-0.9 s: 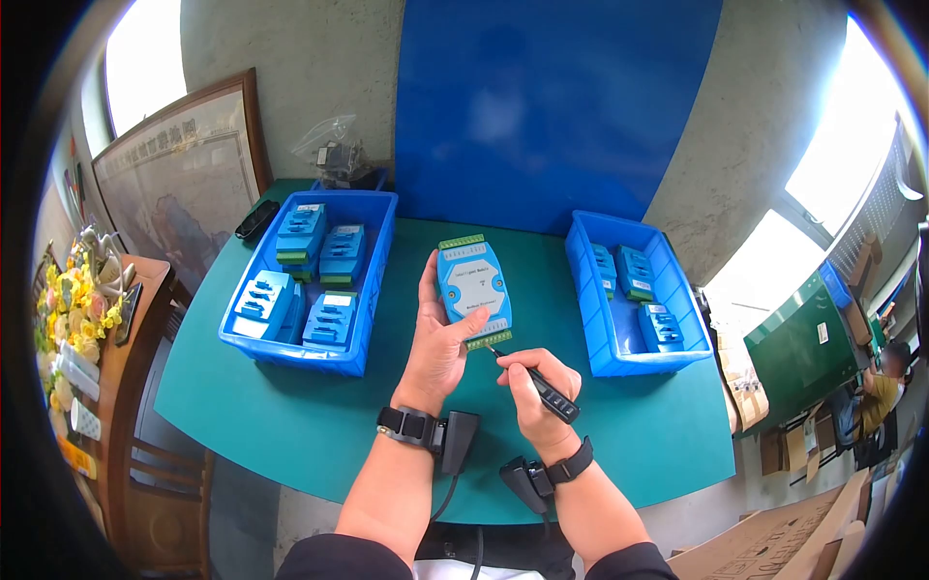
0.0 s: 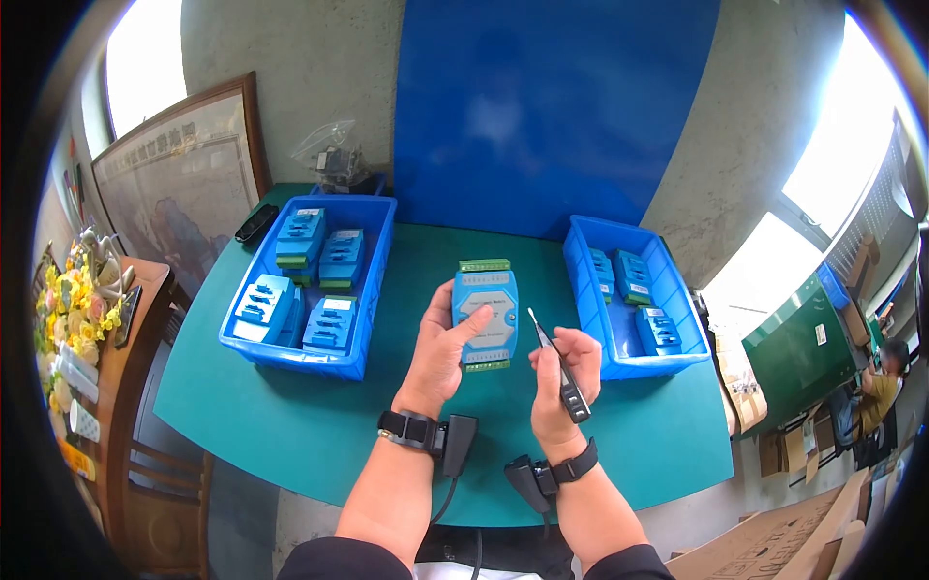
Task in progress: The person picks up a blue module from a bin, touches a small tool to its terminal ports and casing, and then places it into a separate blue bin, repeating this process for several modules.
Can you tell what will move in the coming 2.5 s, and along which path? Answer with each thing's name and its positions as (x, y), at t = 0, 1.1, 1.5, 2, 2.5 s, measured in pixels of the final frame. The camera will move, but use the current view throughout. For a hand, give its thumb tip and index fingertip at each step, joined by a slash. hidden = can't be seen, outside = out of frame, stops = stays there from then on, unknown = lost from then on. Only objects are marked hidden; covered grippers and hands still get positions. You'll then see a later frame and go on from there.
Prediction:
blue module with green terminal blocks: (485, 313) (509, 330) (502, 329) (507, 314) (543, 285)
left hand: (491, 312)/(476, 278) (521, 340)/(508, 305) (512, 330)/(499, 296) (470, 291)/(499, 282) (525, 260)/(525, 243)
right hand: (551, 348)/(550, 339) (522, 353)/(539, 342) (542, 340)/(553, 333) (525, 340)/(543, 323) (557, 326)/(547, 327)

